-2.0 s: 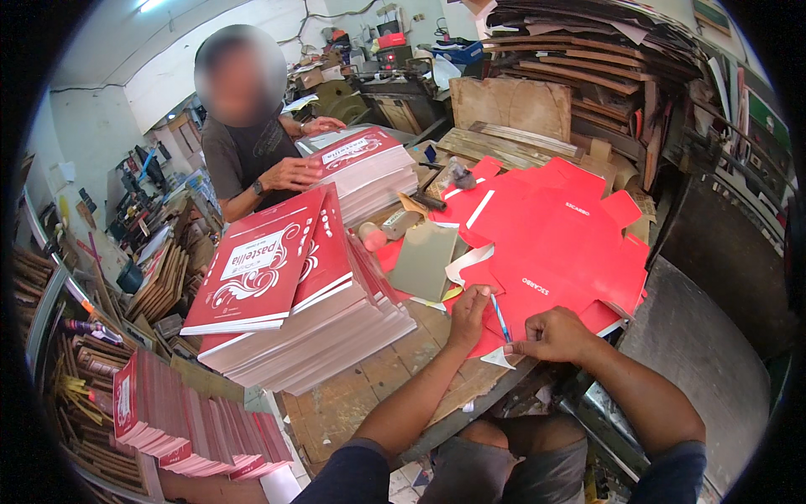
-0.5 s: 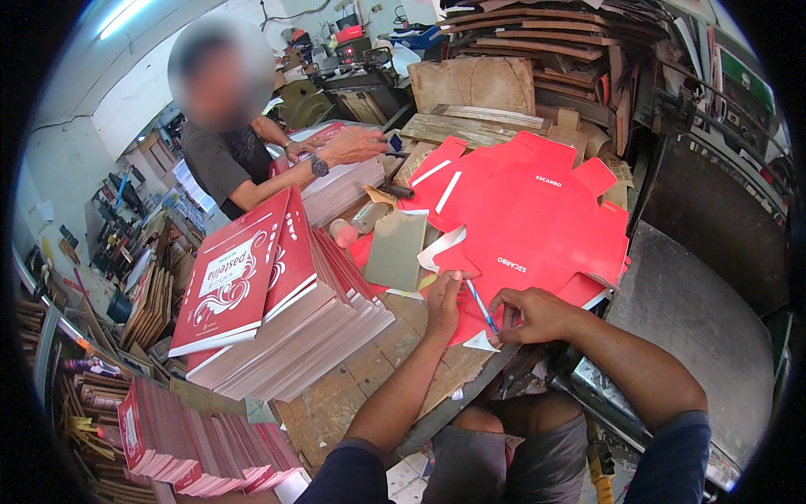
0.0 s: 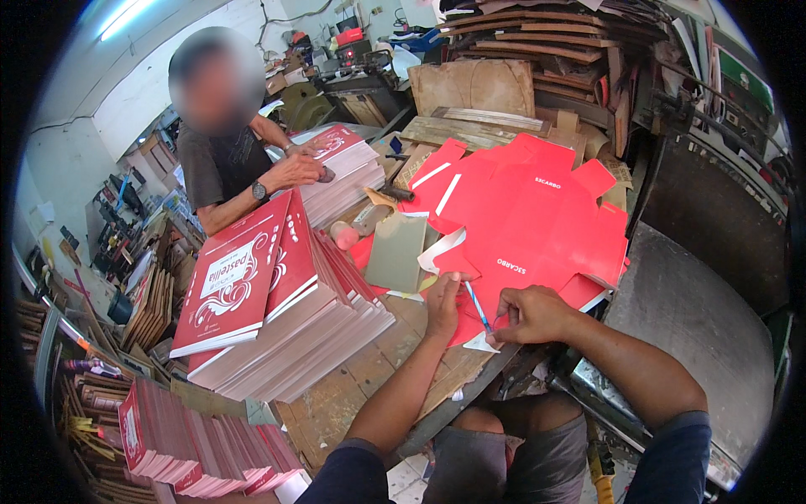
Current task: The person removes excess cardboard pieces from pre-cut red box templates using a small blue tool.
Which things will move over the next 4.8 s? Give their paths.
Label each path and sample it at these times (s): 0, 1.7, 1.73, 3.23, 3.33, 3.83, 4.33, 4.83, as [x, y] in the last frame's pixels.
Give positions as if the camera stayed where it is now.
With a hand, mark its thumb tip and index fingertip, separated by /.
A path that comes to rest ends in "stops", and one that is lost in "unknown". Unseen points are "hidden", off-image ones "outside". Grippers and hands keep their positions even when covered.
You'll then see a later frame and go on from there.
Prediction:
small blue and white pen-like tool: [479, 307] [497, 283] [493, 283] stops
left hand: [454, 275]/[469, 278] [415, 476]/[516, 365] outside/[525, 408] outside outside outside outside outside
right hand: [497, 342]/[507, 316] [513, 303]/[512, 291] [514, 302]/[513, 290] [513, 301]/[514, 292] stops

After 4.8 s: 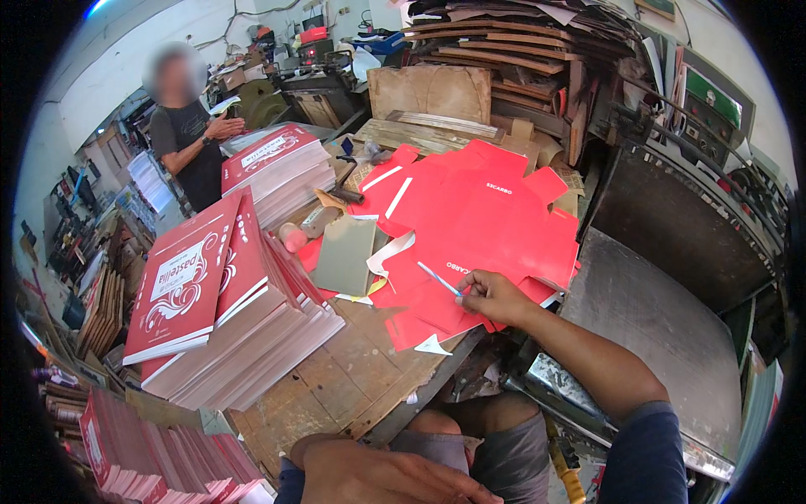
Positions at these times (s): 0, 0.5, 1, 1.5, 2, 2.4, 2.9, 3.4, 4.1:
small blue and white pen-like tool: [442, 281] [442, 280] [440, 256] [423, 274] [419, 270] [419, 256] [414, 272] [421, 272] [430, 275]
left hand: outside outside/[506, 492] [485, 313]/[461, 268] [443, 304]/[428, 272] [434, 299]/[422, 274] [426, 284]/[423, 265] [429, 293]/[417, 268] [432, 291]/[429, 283] [453, 305]/[434, 276]
right hand: [459, 301]/[460, 293] [459, 298]/[460, 292] [452, 297]/[459, 277] [424, 300]/[423, 275] [423, 301]/[425, 289] [429, 290]/[435, 288] [419, 314]/[435, 307] [426, 313]/[435, 302] [444, 298]/[456, 302]

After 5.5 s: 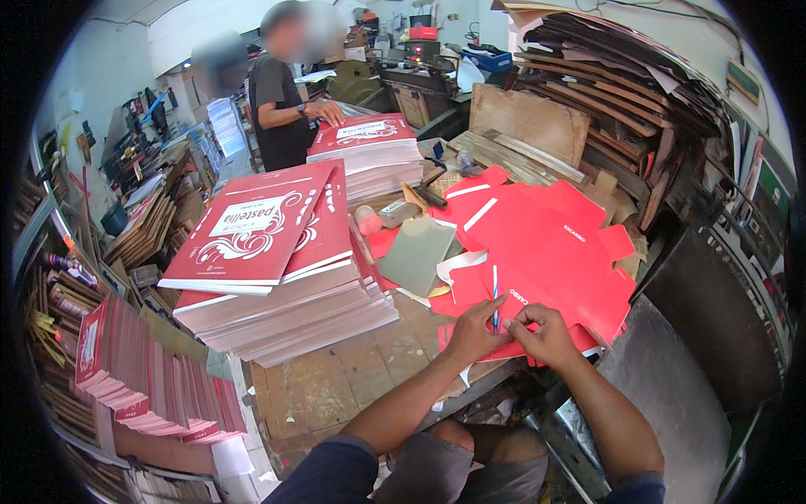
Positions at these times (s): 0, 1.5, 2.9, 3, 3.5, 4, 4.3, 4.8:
left hand: [512, 333]/[506, 291] [507, 336]/[509, 294] [510, 341]/[511, 318] [511, 342]/[511, 320] [510, 339]/[516, 307] [509, 338]/[516, 308] [508, 337]/[511, 303] [511, 343]/[513, 316]

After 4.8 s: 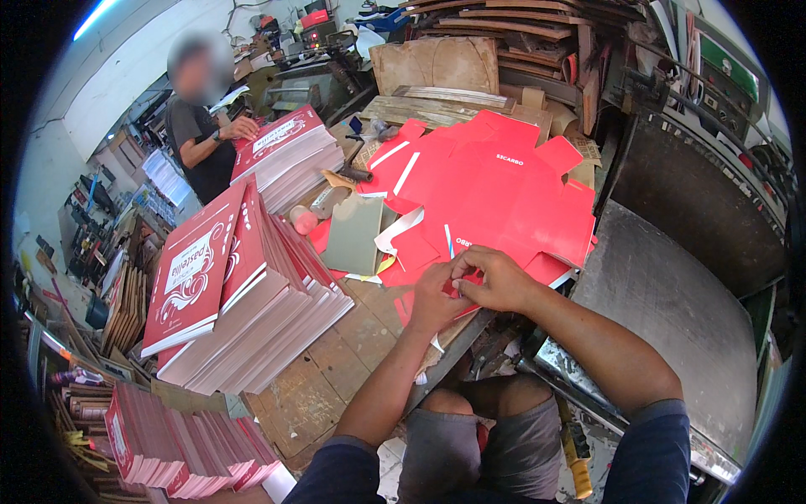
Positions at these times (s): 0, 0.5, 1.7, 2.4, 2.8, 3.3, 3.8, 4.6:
left hand: [474, 294]/[466, 266] [475, 294]/[466, 271] [476, 296]/[465, 277] [476, 299]/[465, 278] [475, 295]/[467, 272] [470, 289]/[463, 253] [476, 290]/[468, 264] [458, 272]/[450, 251]
right hand: [462, 286]/[463, 277] [465, 284]/[461, 275] [462, 289]/[461, 281] [461, 295]/[461, 284] [461, 294]/[461, 283] [462, 291]/[458, 278] [465, 281]/[462, 272] [521, 311]/[526, 299]

